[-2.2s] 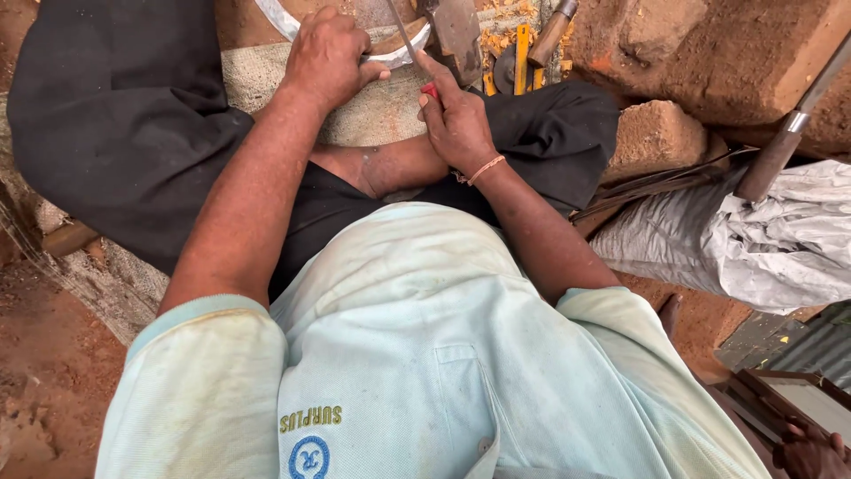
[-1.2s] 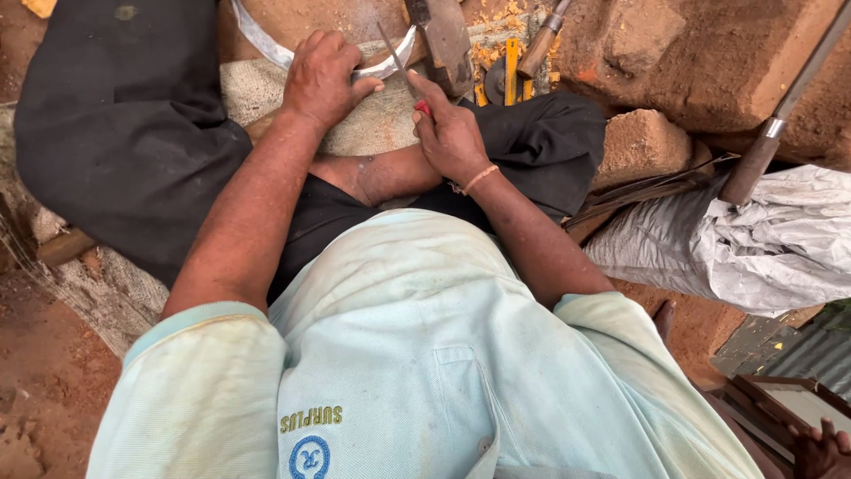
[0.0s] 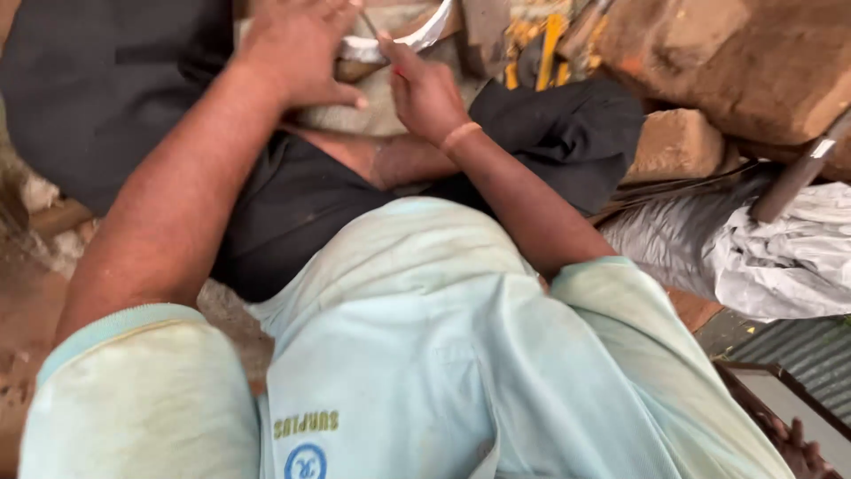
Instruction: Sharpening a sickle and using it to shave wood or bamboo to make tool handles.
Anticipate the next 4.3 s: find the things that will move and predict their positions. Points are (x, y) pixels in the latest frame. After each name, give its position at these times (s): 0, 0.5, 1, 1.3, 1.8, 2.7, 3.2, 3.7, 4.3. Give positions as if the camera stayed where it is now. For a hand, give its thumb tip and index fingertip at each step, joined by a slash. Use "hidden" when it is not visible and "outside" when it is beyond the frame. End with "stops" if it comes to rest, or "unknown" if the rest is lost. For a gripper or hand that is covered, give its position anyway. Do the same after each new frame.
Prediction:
curved sickle with wooden handle: (351, 48) (351, 48) (351, 48) (351, 48) (351, 48) (351, 48) (351, 48) (351, 48) (381, 77)
small metal file with red handle: (375, 32) (384, 51) (394, 82) (397, 87) (402, 43) (409, 24) (430, 81) (431, 19) (451, 27)
left hand: (365, 119)/(362, 18) (358, 115)/(355, 24) (351, 141)/(370, 52) (359, 134)/(377, 37) (376, 117)/(389, 25) (383, 94)/outside (386, 127)/(414, 34) (402, 107)/(415, 10) (374, 84)/(376, 6)
right hand: (399, 83)/(389, 55) (400, 93)/(394, 72) (405, 110)/(396, 79) (411, 111)/(402, 84) (421, 90)/(410, 57) (428, 77)/(414, 38) (445, 96)/(437, 70) (445, 74)/(439, 49) (453, 68)/(455, 23)

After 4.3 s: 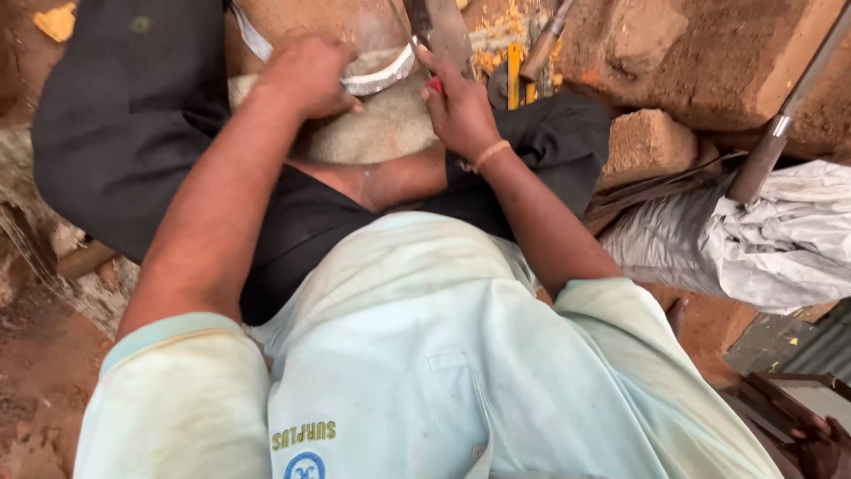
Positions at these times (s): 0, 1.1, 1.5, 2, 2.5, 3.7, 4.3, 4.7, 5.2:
curved sickle with wooden handle: (348, 84) (265, 79) stops
small metal file with red handle: (420, 56) (328, 104) (317, 99) (320, 89) (336, 115) (330, 89) (334, 85) (339, 85) (365, 118)
left hand: (358, 112)/(355, 47) (280, 129)/(267, 58) (312, 159)/(295, 67) (312, 159)/(308, 72) (313, 162)/(308, 73) (319, 145)/(313, 66) (316, 155)/(313, 71) (326, 142)/(322, 61) (329, 161)/(340, 78)
right hand: (427, 91)/(423, 52) (350, 130)/(334, 94) (345, 130)/(330, 106) (347, 124)/(331, 96) (356, 133)/(337, 101) (358, 121)/(342, 95) (360, 121)/(342, 89) (366, 119)/(350, 89) (384, 140)/(369, 109)

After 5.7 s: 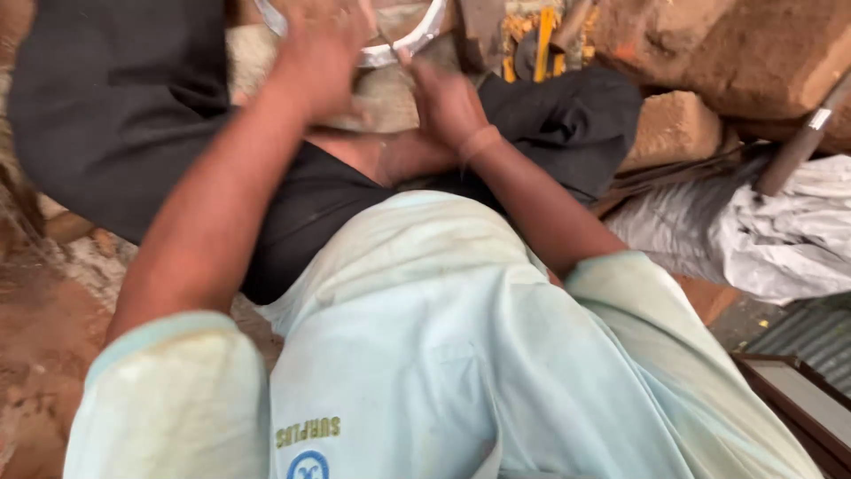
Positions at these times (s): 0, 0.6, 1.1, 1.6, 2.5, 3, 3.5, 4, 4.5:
curved sickle with wooden handle: (366, 56) (366, 56) (349, 64) (323, 97) (324, 23) (338, 146) (332, 149) (349, 120) (358, 131)
small metal file with red handle: (392, 48) (412, 92) (521, 86) (564, 74) (553, 72) (455, 43) hidden hidden hidden
left hand: (366, 130)/(369, 27) (369, 144)/(385, 49) (307, 38)/outside (282, 51)/(285, 43) (359, 178)/(335, 111) (367, 235)/(343, 209) (364, 232)/(341, 204) (353, 237)/(338, 208) (359, 235)/(343, 197)
right hand: (413, 104)/(402, 69) (424, 117)/(412, 81) (492, 112)/(504, 65) (526, 92)/(543, 53) (538, 81)/(537, 62) (455, 62)/(458, 26) (413, 107)/(406, 100) (591, 122)/(585, 114) (801, 55)/(793, 54)

